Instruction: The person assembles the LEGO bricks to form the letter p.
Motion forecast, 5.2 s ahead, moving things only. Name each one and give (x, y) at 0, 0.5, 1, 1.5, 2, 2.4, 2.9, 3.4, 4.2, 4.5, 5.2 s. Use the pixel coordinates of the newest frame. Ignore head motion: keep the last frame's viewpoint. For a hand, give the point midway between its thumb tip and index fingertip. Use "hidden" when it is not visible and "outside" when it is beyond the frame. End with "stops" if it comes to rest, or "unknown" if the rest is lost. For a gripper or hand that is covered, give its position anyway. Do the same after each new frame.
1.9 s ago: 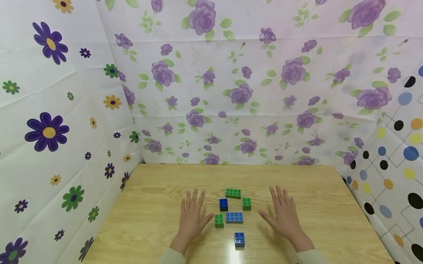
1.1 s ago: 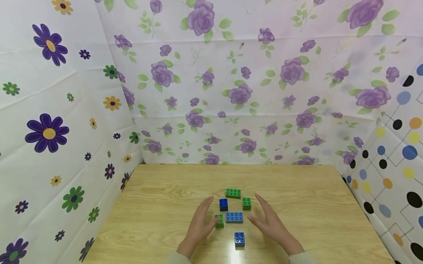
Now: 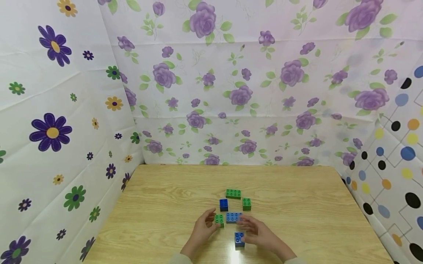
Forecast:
blue square brick: (239, 239) (239, 239) (239, 239) (238, 237) (236, 232) (235, 231) (235, 231) (235, 231) (236, 233) stops
green square brick: (219, 221) (219, 220) (220, 220) (220, 220) (219, 220) (219, 220) (220, 218) (225, 218) (232, 225) stops
left hand: (216, 214) (218, 216) (217, 217) (217, 217) (217, 217) (217, 217) (218, 215) (222, 213) (229, 221) stops
right hand: (237, 223) (235, 231) (236, 234) (236, 232) (234, 227) stops

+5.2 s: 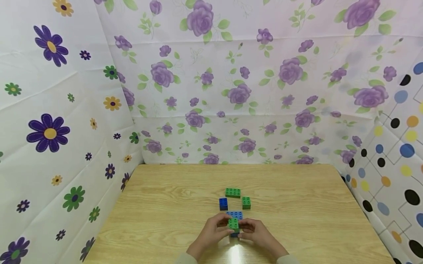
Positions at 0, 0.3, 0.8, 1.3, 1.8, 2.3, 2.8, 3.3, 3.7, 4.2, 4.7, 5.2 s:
light blue long brick: (235, 215) (235, 215) (235, 215) (235, 215) (235, 215) (235, 215) (235, 215) (235, 215) (234, 215) (237, 215) (240, 213) (242, 209)
right hand: (234, 226) (234, 226) (234, 226) (234, 226) (234, 226) (239, 217) (237, 209) (234, 211) (233, 213) (235, 213) (238, 209) (241, 206)

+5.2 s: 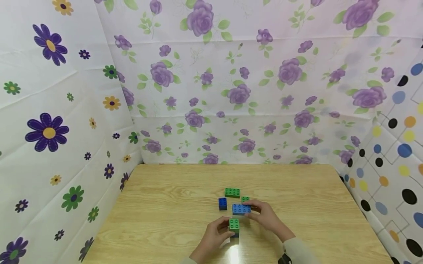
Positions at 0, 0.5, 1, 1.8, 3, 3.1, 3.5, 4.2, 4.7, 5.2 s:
light blue long brick: (241, 209) (243, 210) (241, 219) (239, 221) stops
right hand: (240, 206) (241, 207) (239, 214) (235, 218) (233, 218) (233, 218) (231, 218) stops

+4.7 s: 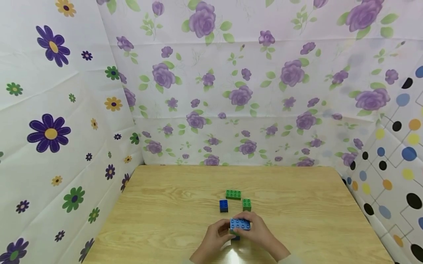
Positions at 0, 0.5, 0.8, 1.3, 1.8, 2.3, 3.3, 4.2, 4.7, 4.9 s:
right hand: (230, 222) (230, 221) (230, 222) (231, 218) (237, 203) (233, 196) (221, 200) stops

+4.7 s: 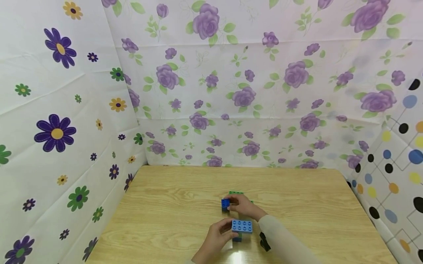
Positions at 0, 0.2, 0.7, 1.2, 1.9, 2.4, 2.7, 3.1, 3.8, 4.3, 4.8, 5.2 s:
dark blue square brick: (225, 205) (226, 204) (230, 201) (234, 202) (238, 208) (240, 217) (239, 219) stops
right hand: (223, 201) (223, 200) (227, 197) (232, 198) (236, 203) (238, 211) (237, 213) (236, 216) (235, 216) stops

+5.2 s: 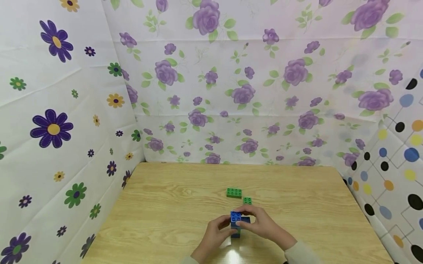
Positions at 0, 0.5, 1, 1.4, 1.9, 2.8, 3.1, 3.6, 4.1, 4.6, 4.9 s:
right hand: (232, 214) (232, 214) (233, 214) (232, 213) (232, 214) (244, 194) (246, 191) (244, 196) (243, 198) (245, 197) (247, 196)

